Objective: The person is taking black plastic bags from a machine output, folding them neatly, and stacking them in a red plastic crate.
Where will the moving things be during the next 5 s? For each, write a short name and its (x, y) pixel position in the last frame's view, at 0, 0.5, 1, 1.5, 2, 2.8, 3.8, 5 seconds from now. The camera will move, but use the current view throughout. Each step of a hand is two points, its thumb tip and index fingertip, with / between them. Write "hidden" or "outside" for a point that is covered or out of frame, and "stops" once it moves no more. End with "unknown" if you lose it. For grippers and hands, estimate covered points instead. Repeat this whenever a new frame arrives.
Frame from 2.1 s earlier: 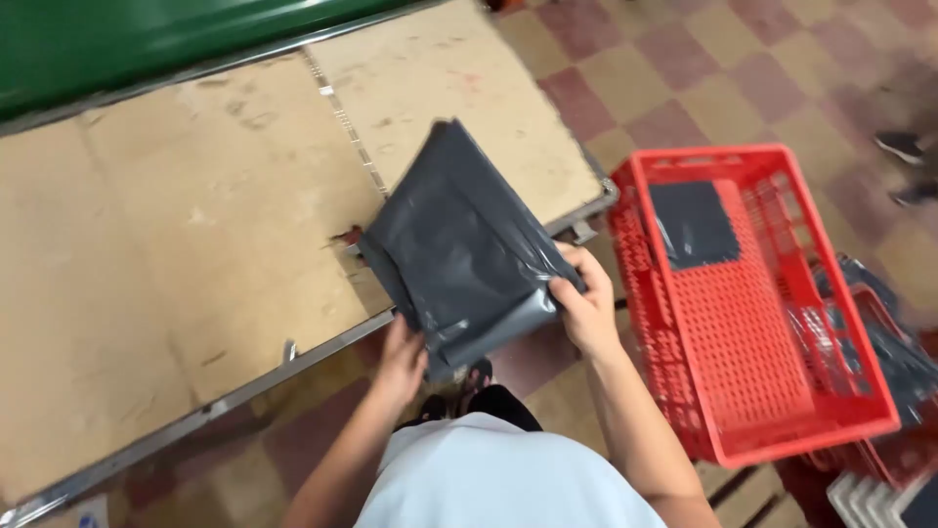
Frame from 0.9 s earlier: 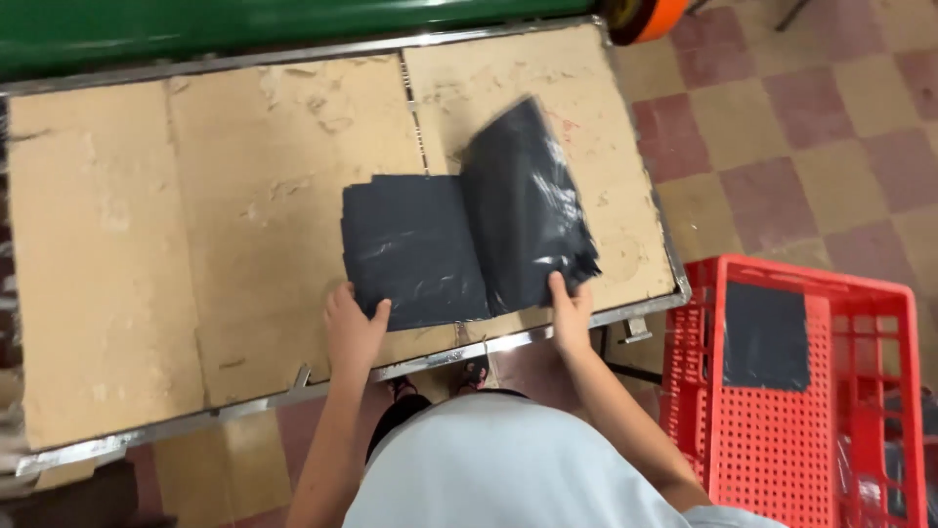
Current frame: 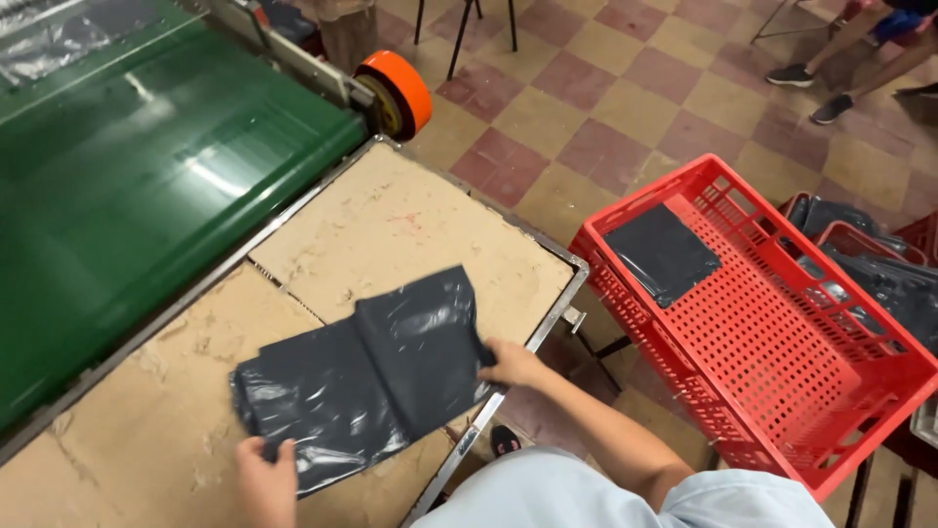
stack of black plastic bags: (369, 375) (359, 354) (346, 360) (343, 359) (349, 360) (272, 458) (262, 456) (250, 471)
left hand: (289, 442)/(262, 443) (267, 354)/(245, 336) (388, 359)/(377, 357) (380, 345)/(378, 358) (346, 380)/(318, 378) outside outside outside
right hand: (479, 376)/(482, 354) (428, 334)/(437, 292) (435, 311)/(430, 305) (427, 319)/(423, 310) (380, 390)/(375, 376) (389, 401)/(394, 359) outside (263, 520)/(253, 512)

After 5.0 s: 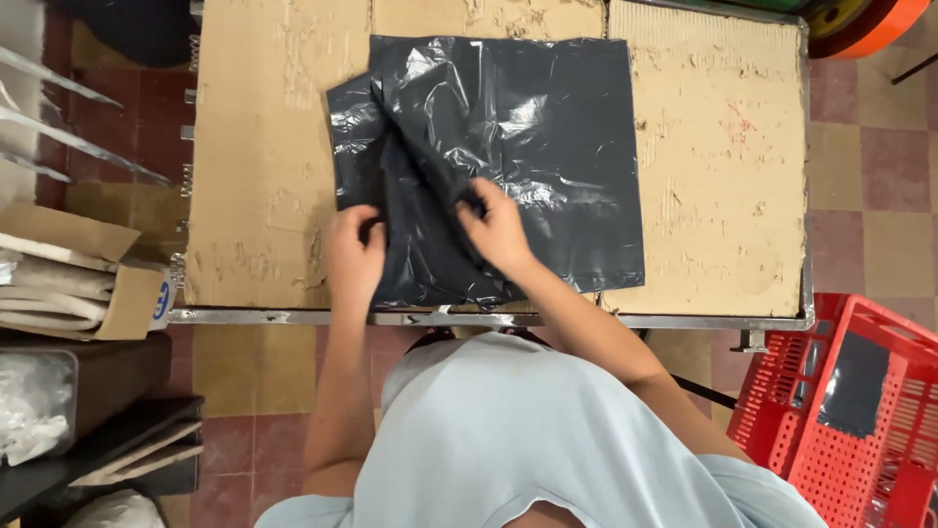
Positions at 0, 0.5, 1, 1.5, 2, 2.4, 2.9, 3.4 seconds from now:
left hand: (377, 227)/(373, 214) (394, 230)/(390, 223) (362, 245)/(332, 235) (456, 235)/(461, 229) (383, 227)/(349, 217) (373, 213)/(364, 214) (421, 227)/(415, 212) (401, 227)/(396, 212)
right hand: (461, 208)/(462, 196) (410, 250)/(418, 213) (490, 193)/(493, 174) (450, 203)/(445, 192) (488, 190)/(494, 162) (476, 199)/(457, 181) (444, 198)/(443, 187) (452, 199)/(459, 186)

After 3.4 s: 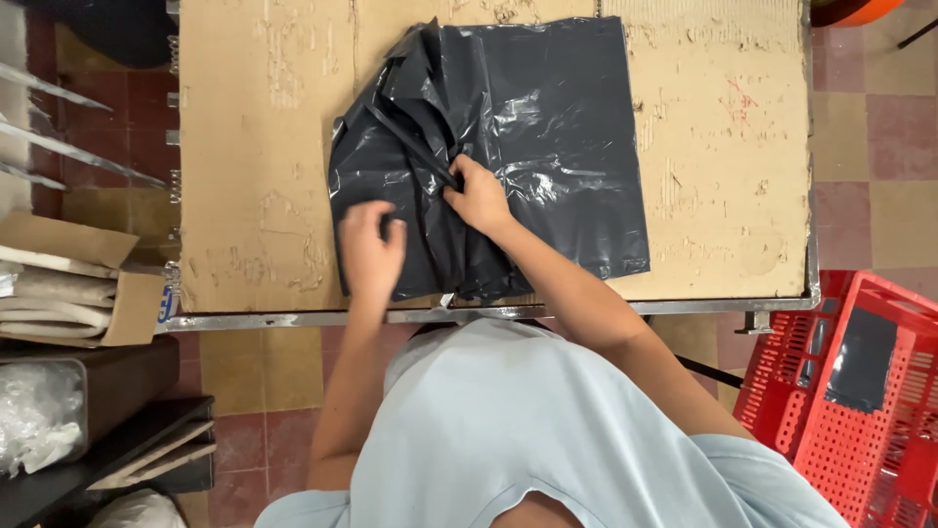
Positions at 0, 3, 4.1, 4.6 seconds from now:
stack of black plastic bags: (488, 157) (597, 82) (502, 161) (582, 139)
left hand: (396, 222)/(391, 208) (188, 198)/(182, 154) (379, 253)/(371, 213) (635, 168)/(663, 123)
right hand: (447, 190)/(453, 177) (918, 78)/(919, 79) (713, 231)/(740, 223) (705, 239)/(714, 238)

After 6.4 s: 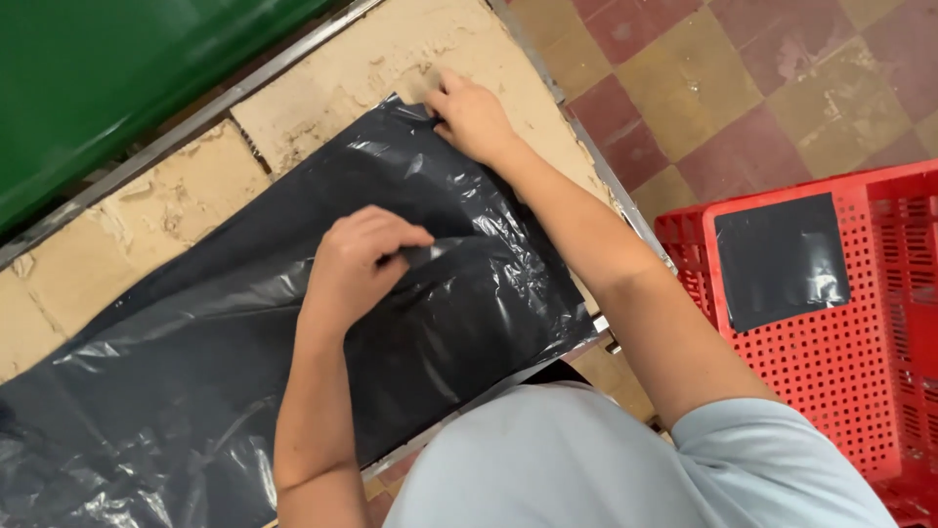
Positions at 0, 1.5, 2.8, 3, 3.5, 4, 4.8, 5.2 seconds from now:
stack of black plastic bags: (293, 337) (324, 322) (309, 322) (304, 330) (295, 327) (297, 324) (289, 315) (318, 299)
left hand: (390, 249)/(426, 243) (354, 124)/(355, 117) (420, 172)/(426, 162) (412, 156)/(415, 156) (417, 142)/(411, 145) (413, 172)/(417, 174) (387, 197)/(390, 191) (246, 230)/(259, 264)
right hand: (440, 128)/(434, 109) (513, 328)/(520, 330) (424, 113)/(441, 98) (429, 112)/(441, 105) (429, 133)/(437, 127) (449, 100)/(442, 94) (433, 223)/(422, 170) (486, 348)/(487, 346)

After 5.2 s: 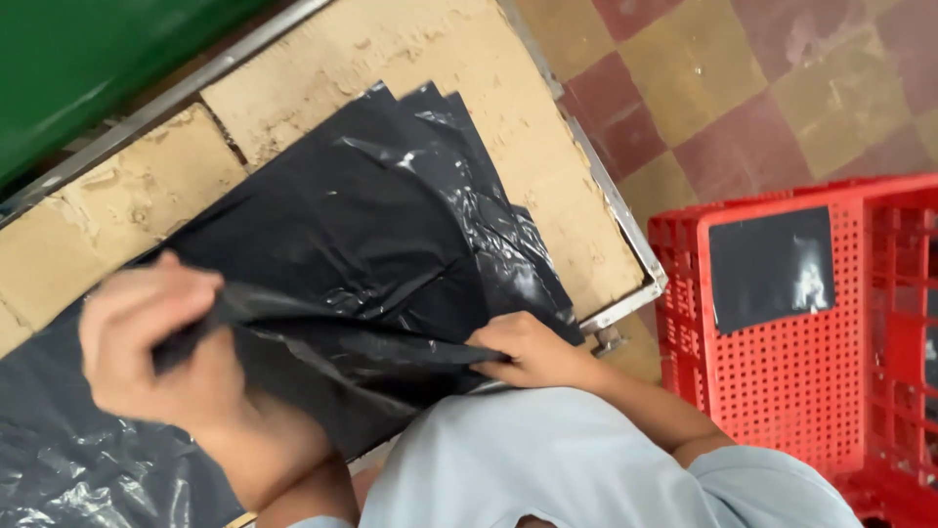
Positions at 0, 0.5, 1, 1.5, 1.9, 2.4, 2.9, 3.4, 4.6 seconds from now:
stack of black plastic bags: (286, 323) (303, 319) (300, 321) (304, 321) (322, 324) (319, 323) (321, 311) (320, 288) (325, 304)
left hand: (202, 258)/(217, 296) (419, 170)/(422, 157) (416, 178)/(421, 166) (431, 185)/(437, 183) (425, 221)/(441, 220) (435, 211)/(437, 205) (401, 143)/(397, 106) (422, 109)/(412, 92) (441, 131)/(440, 124)
right hand: (466, 363)/(467, 361) (484, 362)/(502, 349) (492, 302)/(493, 286) (534, 362)/(541, 350) (512, 224)/(516, 216) (450, 212)/(454, 206) (459, 268)/(478, 228) (484, 248)/(493, 226) (492, 300)/(512, 305)

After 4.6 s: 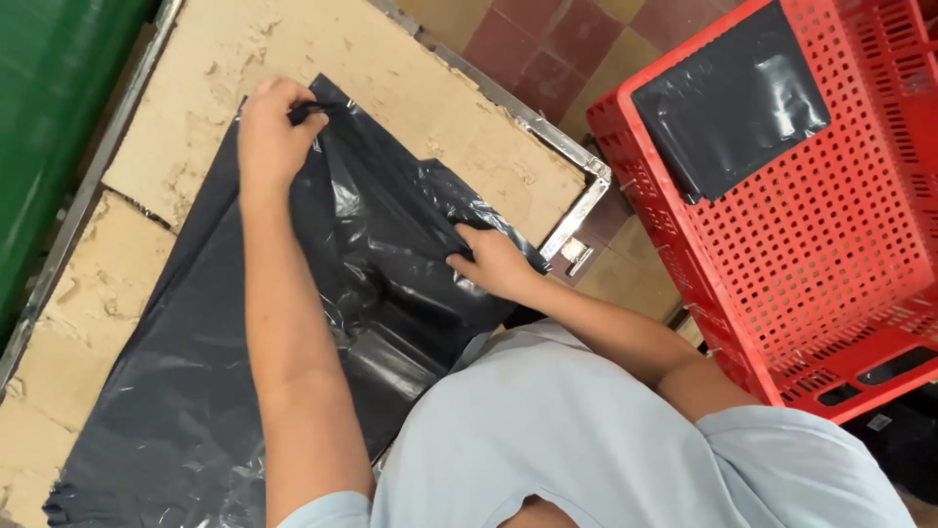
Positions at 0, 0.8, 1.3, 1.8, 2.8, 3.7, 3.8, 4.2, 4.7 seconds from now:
stack of black plastic bags: (278, 323) (284, 325) (264, 361) (235, 399) (272, 365) (275, 347) (275, 353) (208, 432) (228, 388)
left hand: (319, 116)/(311, 110) (323, 105)/(314, 108) (266, 395)/(244, 386) outside (334, 185)/(334, 176) (241, 179)/(220, 166) (200, 219)/(164, 198) unknown
right hand: (448, 258)/(468, 255) (452, 243)/(471, 241) (441, 287)/(425, 256) (402, 267)/(378, 242) (364, 180)/(382, 173) (477, 278)/(494, 274) (477, 304)/(486, 294) outside (392, 330)/(374, 294)

